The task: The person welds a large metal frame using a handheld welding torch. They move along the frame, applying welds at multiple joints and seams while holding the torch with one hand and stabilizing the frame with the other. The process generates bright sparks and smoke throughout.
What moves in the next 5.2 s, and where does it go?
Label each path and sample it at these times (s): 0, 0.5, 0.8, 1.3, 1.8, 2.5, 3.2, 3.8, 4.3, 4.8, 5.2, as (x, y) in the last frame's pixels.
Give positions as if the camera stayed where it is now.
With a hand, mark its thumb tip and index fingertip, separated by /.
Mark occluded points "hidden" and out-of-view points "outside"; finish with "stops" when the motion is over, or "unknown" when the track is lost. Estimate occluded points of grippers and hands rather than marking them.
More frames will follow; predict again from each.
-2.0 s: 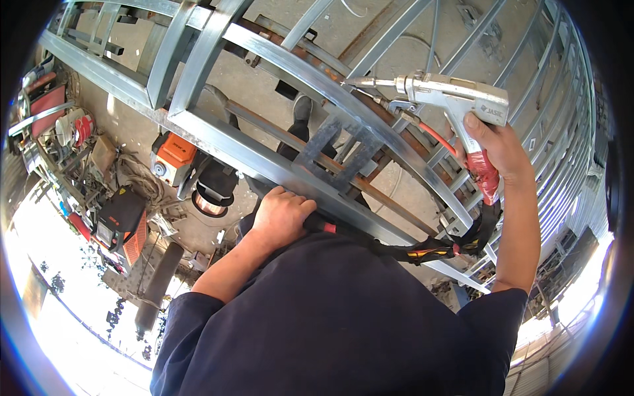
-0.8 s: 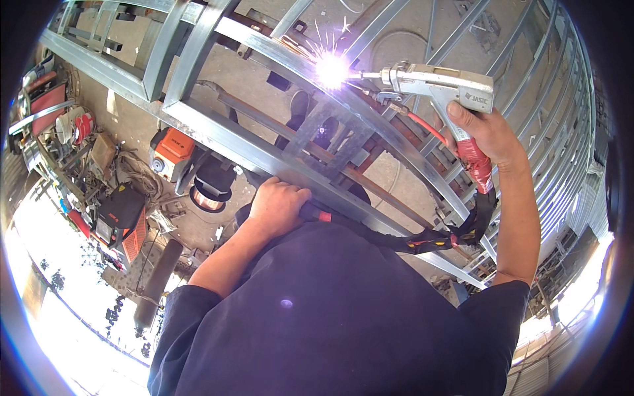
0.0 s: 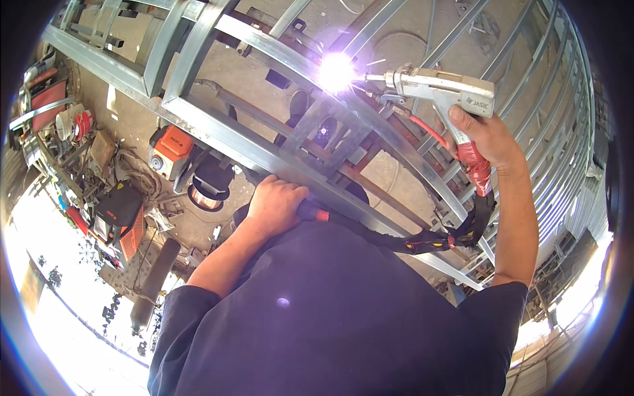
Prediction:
silver welding torch with red-taped grip: (446, 93) (475, 134) (471, 137) (472, 135) (470, 134) (472, 138) (473, 164) (354, 177) (348, 172) stops
black sleeved torch cable: (323, 216) (348, 234) (350, 234) (352, 233) (352, 232) (352, 231) (340, 230) (302, 218) stops
left hand: (296, 213)/(299, 200) (324, 233)/(327, 218) (328, 234)/(330, 219) (329, 232)/(332, 217) (330, 232)/(331, 218) (334, 230)/(332, 217) (316, 227)/(321, 215) (282, 213)/(289, 204) (277, 207)/(284, 202) stops
right hand: (450, 108)/(438, 103) (479, 148)/(468, 144) (474, 153)/(465, 143) (473, 149)/(462, 142) (473, 151)/(461, 142) (474, 154)/(463, 148) (466, 197)/(469, 167) (359, 196)/(361, 162) (357, 192)/(354, 161) (358, 188)/(358, 156) (359, 188)/(361, 158)

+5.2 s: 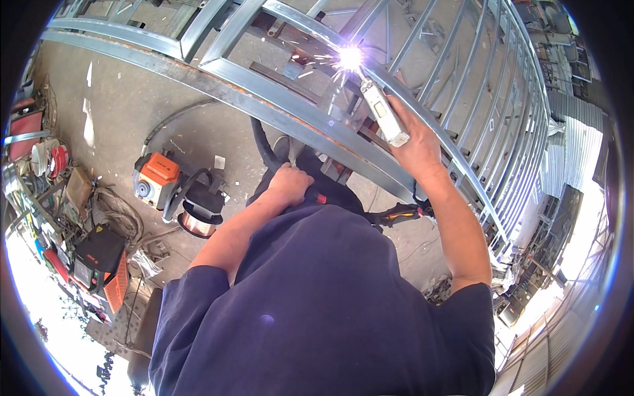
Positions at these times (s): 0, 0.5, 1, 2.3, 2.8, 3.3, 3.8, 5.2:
silver welding torch with red-taped grip: (382, 111) (396, 133) (402, 140) (404, 140) (420, 147) (391, 112) (388, 110) (404, 112)
black sleeved torch cable: (322, 199) (325, 200) (326, 203) (327, 205) (329, 207) (327, 210) (330, 208) (333, 209)
left hand: (299, 194)/(305, 188) (302, 195)/(307, 188) (303, 196)/(308, 192) (305, 199)/(311, 194) (309, 200)/(315, 196) (309, 202)/(314, 198) (313, 202)/(316, 200) (314, 203)/(316, 203)
right hand: (388, 131)/(390, 95) (399, 157)/(403, 116) (406, 160)/(412, 125) (408, 162)/(415, 125) (419, 168)/(422, 133) (398, 136)/(383, 114) (397, 132)/(380, 115) (412, 135)/(397, 119)

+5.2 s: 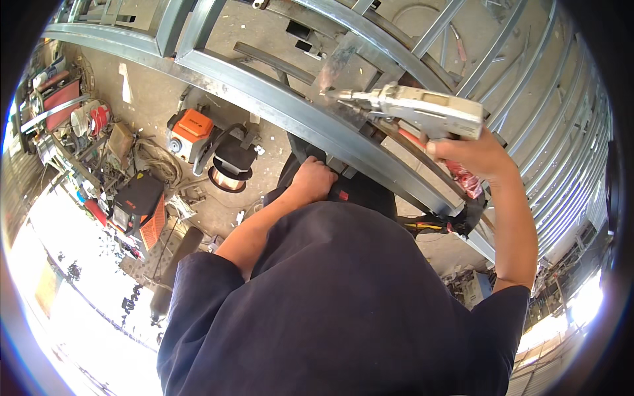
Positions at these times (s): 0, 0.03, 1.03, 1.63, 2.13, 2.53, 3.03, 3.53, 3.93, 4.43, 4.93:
silver welding torch with red-taped grip: (429, 112) (433, 113) (438, 138) (441, 139) (443, 142) (460, 151) (505, 188) (526, 127) (519, 112) stops
black sleeved torch cable: (344, 195) (343, 195) (357, 208) (359, 207) (360, 207) (360, 203) (363, 200) (387, 213) (399, 221) (407, 218) (409, 218)
left hand: (324, 186)/(327, 184) (324, 186)/(327, 185) (340, 199)/(340, 194) (341, 199)/(342, 194) (341, 199)/(343, 193) (339, 198)/(343, 190) (350, 202)/(350, 190) (376, 217)/(375, 204) (387, 222)/(389, 213) (397, 218)/(397, 208) (400, 219)/(398, 209)
right hand: (428, 150)/(420, 117) (434, 151)/(426, 118) (443, 172)/(434, 138) (445, 175)/(437, 143) (448, 177)/(438, 145) (466, 184)/(461, 151) (504, 210)/(503, 185) (534, 141)/(520, 126) (527, 126)/(506, 111) (526, 127)/(509, 115) (528, 125)/(508, 110)

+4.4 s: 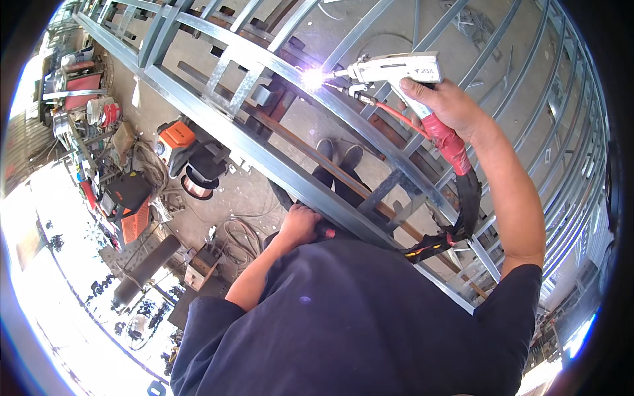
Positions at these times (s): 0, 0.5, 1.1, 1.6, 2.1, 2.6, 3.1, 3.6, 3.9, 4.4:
silver welding torch with red-taped grip: (399, 72) (404, 74) (408, 77) (451, 123) (450, 126) (450, 126) (452, 128) (454, 131) (479, 147) (478, 174)
black sleeved torch cable: (330, 233) (331, 232) (331, 233) (334, 233) (334, 234) (335, 234) (338, 233) (340, 236) (344, 240) (349, 245)
left hand: (318, 231)/(320, 221) (320, 231)/(320, 222) (315, 234)/(316, 224) (314, 234)/(317, 224) (316, 231)/(319, 224) (316, 233)/(323, 221) (318, 232)/(323, 222) (320, 234)/(325, 225) (324, 241)/(329, 230) (330, 244)/(335, 235)
right hand: (400, 82)/(393, 85) (405, 81)/(398, 84) (411, 88)/(406, 87) (453, 135)/(445, 136) (451, 139)/(443, 137) (450, 140)/(444, 136) (454, 144)/(447, 141) (456, 147)/(450, 136) (481, 164)/(472, 156) (479, 191)/(471, 181)

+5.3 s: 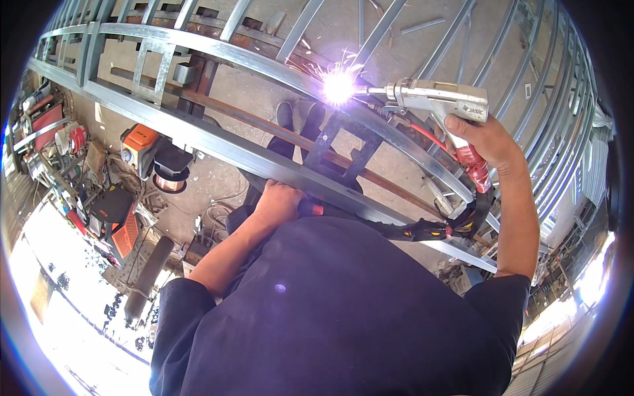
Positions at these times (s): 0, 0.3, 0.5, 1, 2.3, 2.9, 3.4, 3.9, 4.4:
silver welding torch with red-taped grip: (443, 103) (445, 104) (445, 106) (450, 114) (363, 185) (369, 186) (378, 193) (396, 199) (393, 193)
black sleeved torch cable: (318, 209) (318, 209) (318, 209) (317, 208) (296, 211) (298, 212) (303, 216) (319, 219) (324, 219)
left hand: (304, 216)/(300, 199) (302, 215)/(300, 198) (300, 214)/(301, 198) (295, 208)/(300, 195) (277, 208)/(284, 200) (279, 212)/(286, 202) (288, 216)/(291, 207) (307, 221)/(307, 212) (317, 224)/(311, 212)
right hand: (444, 119)/(439, 112) (447, 123)/(439, 111) (447, 125)/(440, 111) (453, 132)/(449, 121) (365, 201)/(373, 174) (371, 202)/(376, 175) (378, 211)/(388, 182) (398, 214)/(408, 192) (400, 213)/(403, 185)

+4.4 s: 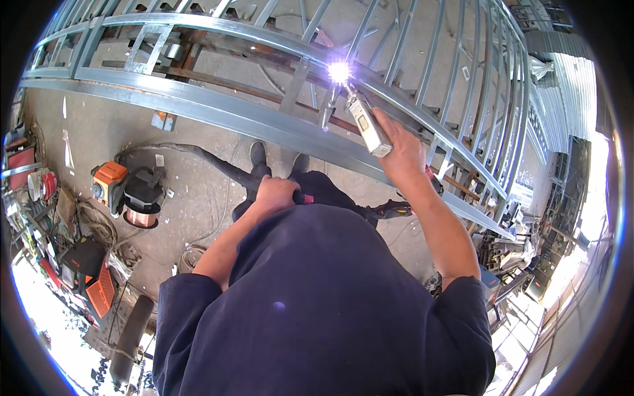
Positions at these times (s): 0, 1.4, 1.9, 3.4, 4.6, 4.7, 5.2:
silver welding torch with red-taped grip: (369, 125) (387, 135) (352, 98) (357, 103) (389, 117) stops
black sleeved torch cable: (308, 199) (314, 197) (309, 203) (311, 189) (324, 199) stops
left hand: (302, 205)/(293, 196) (301, 204)/(301, 193) (295, 206)/(296, 199) (314, 186)/(301, 181) (310, 198)/(312, 198) (310, 199)/(312, 200) (316, 196)/(315, 197)
right hand: (383, 148)/(375, 109) (386, 157)/(389, 118) (358, 111)/(347, 106) (363, 114)/(354, 106) (396, 127)/(387, 120) (395, 126)/(385, 119) (397, 127)/(391, 124)

